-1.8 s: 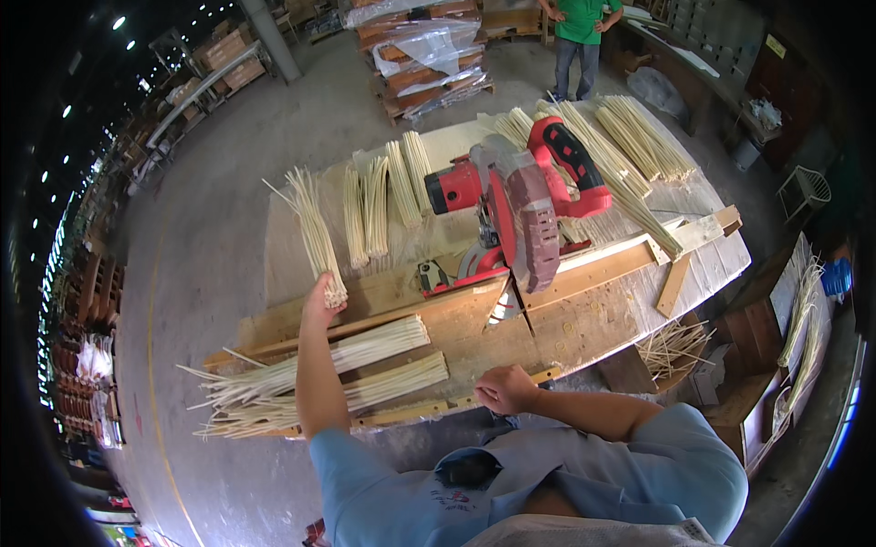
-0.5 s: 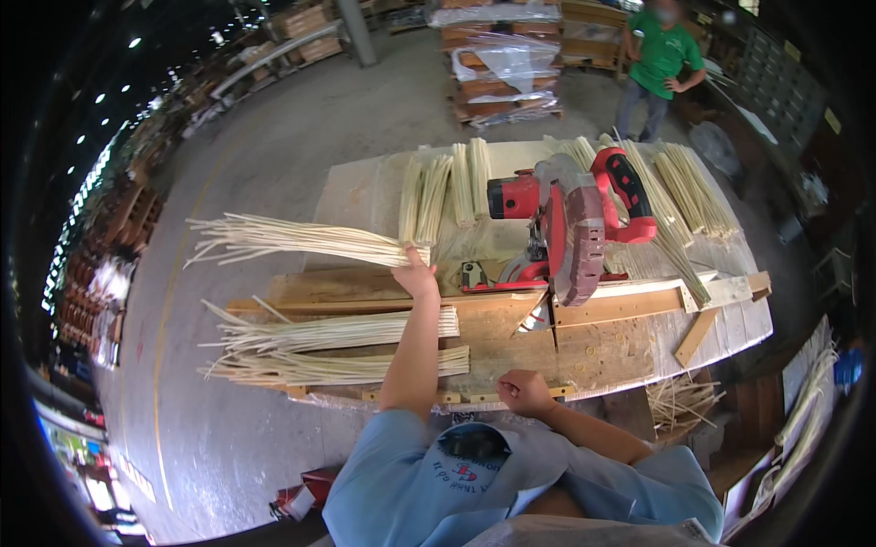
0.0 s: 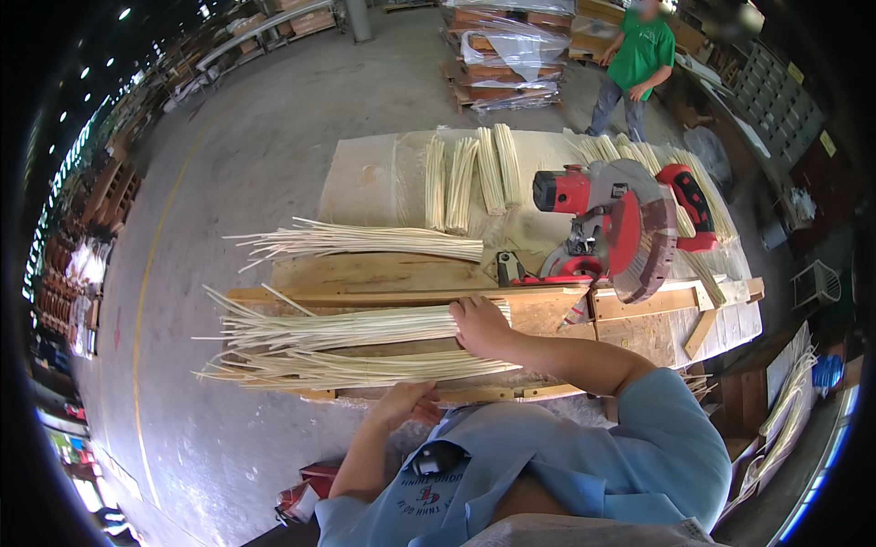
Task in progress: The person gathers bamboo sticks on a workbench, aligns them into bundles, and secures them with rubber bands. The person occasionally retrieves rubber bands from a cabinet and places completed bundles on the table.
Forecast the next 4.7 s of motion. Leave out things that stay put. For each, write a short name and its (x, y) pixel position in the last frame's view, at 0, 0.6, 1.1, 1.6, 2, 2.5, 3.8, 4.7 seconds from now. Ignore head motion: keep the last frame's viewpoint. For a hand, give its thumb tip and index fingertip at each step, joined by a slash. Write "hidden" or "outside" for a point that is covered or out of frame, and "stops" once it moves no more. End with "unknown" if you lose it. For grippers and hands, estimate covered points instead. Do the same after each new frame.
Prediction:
bundle of whitish bamboo sticks: (359, 327) (321, 322) (332, 229) (404, 242) (494, 276) hidden hidden hidden
bundle of yellowish bamboo sticks: (363, 368) (360, 361) (341, 262) (371, 269) (488, 306) hidden hidden hidden
left hand: (432, 379)/(437, 397) (416, 374)/(408, 366) (385, 251)/(388, 249) (416, 239)/(413, 246) (584, 372)/(586, 370) (672, 454)/(671, 452) (754, 329)/(752, 327) (773, 311)/(767, 308)
right hand: (461, 334)/(456, 309) (458, 347)/(447, 311) (421, 243)/(413, 212) (429, 269)/(431, 239) (722, 407)/(730, 401) unknown

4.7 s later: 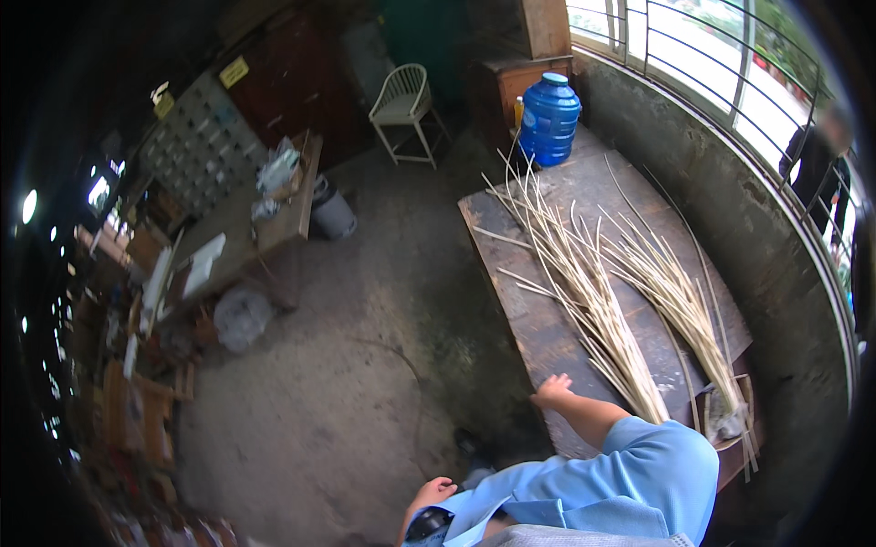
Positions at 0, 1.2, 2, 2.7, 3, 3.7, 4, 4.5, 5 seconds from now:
wooden cabinet door: hidden (483, 89) (483, 89) (483, 89) (483, 89) (469, 83) (458, 82) (451, 76) (454, 64)
wooden cabinet door with metal latch: hidden (504, 106) (504, 106) (504, 106) (503, 102) (501, 97) (495, 91) (485, 95) (476, 98)
left hand: (462, 484)/(454, 479) (397, 220)/(396, 224) (407, 125)/(407, 127) (442, 86)/(443, 87) (471, 74)/(474, 76) (463, 82)/(464, 81) (444, 80)/(440, 80) (428, 82)/(426, 82) (451, 125)/(448, 129)
right hand: (528, 396)/(555, 375) (445, 171)/(448, 180) (489, 81)/(486, 86) (486, 79)/(484, 77) (490, 82)/(486, 81) (485, 90)/(489, 89) (483, 93)/(487, 93) (489, 117)/(493, 119) (507, 119)/(511, 122)

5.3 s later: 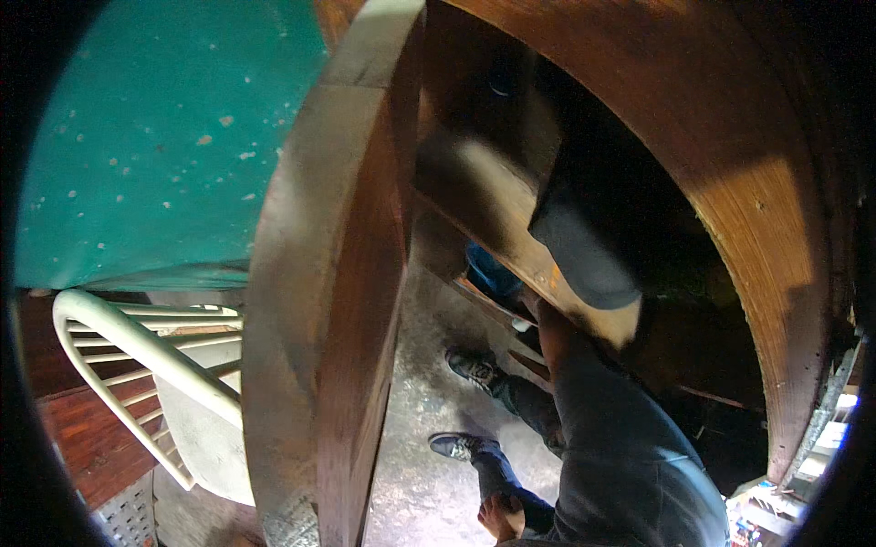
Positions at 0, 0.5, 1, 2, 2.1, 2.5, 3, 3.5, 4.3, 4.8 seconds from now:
wooden cabinet door: (335, 287) (335, 287) (335, 287) (335, 287) (335, 287) (335, 287) (335, 287) (335, 287) (372, 410) (508, 396)
wooden cabinet door with metal latch: (534, 366) (534, 366) (534, 366) (534, 366) (534, 366) (534, 366) (534, 366) (612, 428) (717, 504) (727, 499)
bunch of yellow rubber bands: hidden hidden hidden hidden hidden (543, 300) (546, 299) (574, 361) (626, 516) (635, 516)
left hand: (516, 491)/(498, 488) (514, 487)/(493, 485) (516, 487)/(492, 483) (518, 490)/(503, 491) (519, 491)/(503, 492) (518, 490)/(505, 490) (517, 490)/(503, 490) (440, 541)/(423, 540) outside/(271, 529) (604, 512)/(568, 501)
right hand: (521, 258)/(524, 255) (519, 262)/(519, 261) (514, 272)/(514, 272) (529, 283)/(528, 286) (530, 285)/(529, 289) (540, 279)/(537, 285) (541, 274)/(539, 281) (494, 346)/(495, 356) (650, 485)/(636, 510) (645, 496)/(645, 506)

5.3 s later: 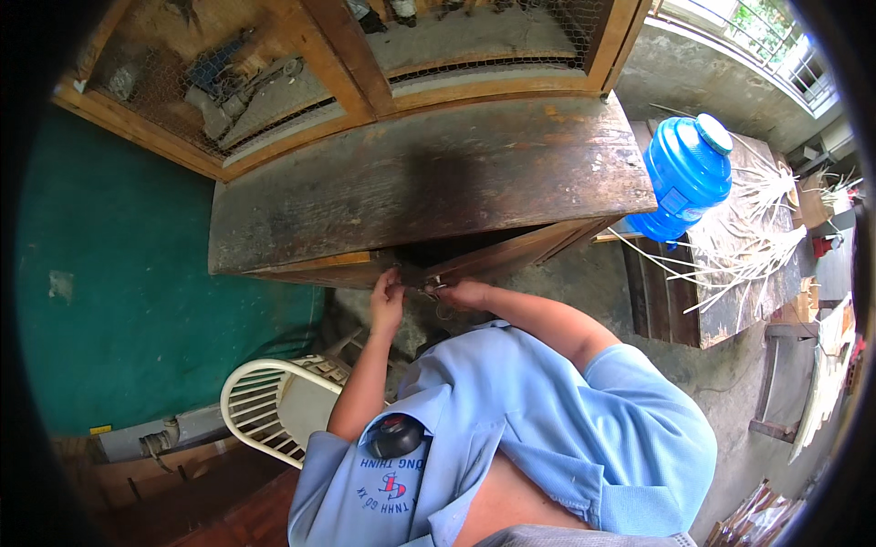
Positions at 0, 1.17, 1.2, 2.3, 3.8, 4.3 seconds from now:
wooden cabinet door with metal latch: (513, 253) (495, 253) (497, 253) (499, 253) hidden hidden
bunch of yellow rubber bands: (445, 308) (435, 290) (435, 289) hidden hidden hidden
left hand: (398, 279)/(396, 268) (416, 267)/(421, 267) (416, 267)/(420, 267) (406, 240)/(424, 237) (761, 378)/(756, 374) (779, 324)/(776, 322)
right hand: (427, 290)/(434, 298) (425, 256)/(431, 281) (424, 256)/(430, 281) (538, 363)/(538, 376) (673, 458)/(660, 464) (775, 386)/(767, 390)

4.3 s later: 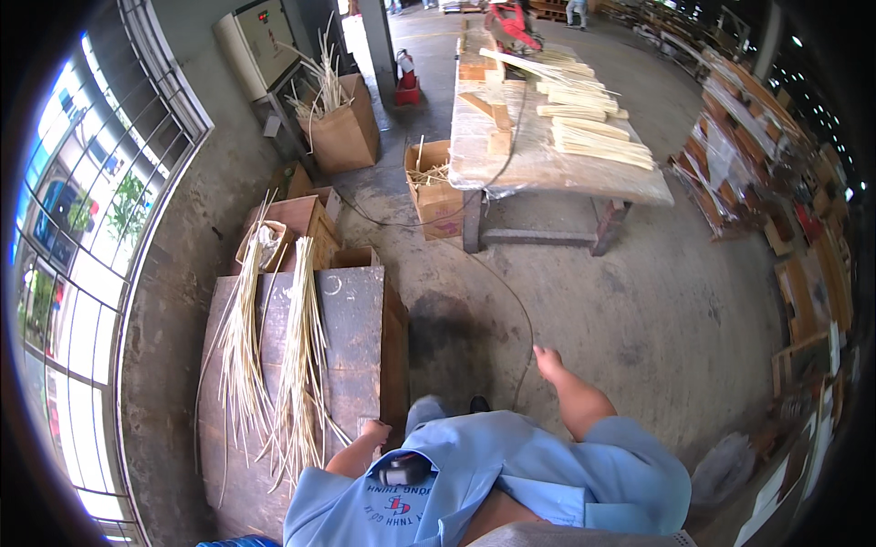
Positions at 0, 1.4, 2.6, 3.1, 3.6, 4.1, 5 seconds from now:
bundle of long uneven bamboo sticks: (301, 358) (301, 358) (235, 294) (245, 72) (354, 2) outside (464, 4)
bunch of yellow rubber bands: hidden hidden (356, 138) hidden hidden hidden (483, 60)
left hand: (398, 423)/(394, 430) (309, 248)/(325, 259) (223, 228)/(215, 233) (255, 48)/(252, 48) (352, 5)/(351, 2) (417, 2)/outside (464, 14)/(470, 19)
right hand: (531, 345)/(535, 355) (404, 168)/(413, 166) (347, 138)/(356, 138) (393, 110)/(401, 118) (436, 73)/(436, 82) (479, 56)/(478, 64) (478, 62)/(483, 63)

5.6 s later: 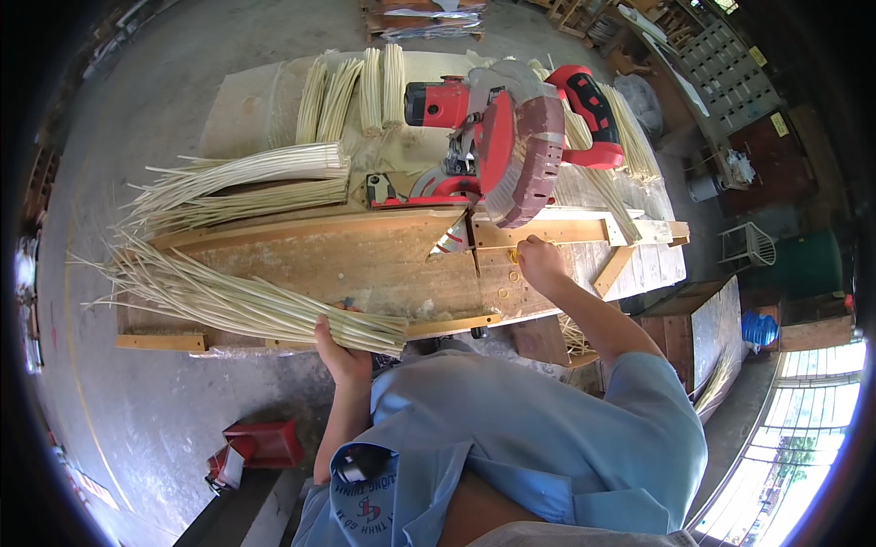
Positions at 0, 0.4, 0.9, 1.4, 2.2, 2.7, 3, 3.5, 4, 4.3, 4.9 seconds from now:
bundle of long uneven bamboo sticks: (260, 305) (259, 301) (290, 302) (446, 291) (425, 291) (486, 284) (486, 284) (439, 278) (375, 287) (363, 286) (358, 289)
single thin bamboo strip: hidden hidden hidden hidden hidden (682, 392) (663, 448) hidden hidden hidden hidden
left hand: (320, 318)/(333, 306) (323, 311)/(343, 298) (388, 323)/(398, 298) (524, 302)/(530, 291) (537, 284)/(550, 285) (549, 309)/(551, 324) (570, 328)/(567, 332) (465, 291)/(464, 275) (423, 314)/(415, 296) (424, 315)/(412, 294) (416, 321)/(403, 294)
right hand: (520, 256)/(521, 251) (451, 243)/(456, 240) (494, 263)/(497, 262) (553, 260)/(554, 259) (489, 286)/(488, 276) (649, 307)/(650, 307) (654, 330)/(652, 336) (543, 286)/(542, 283) (437, 286)/(429, 282) (438, 285)/(438, 280) (440, 290)/(443, 283)

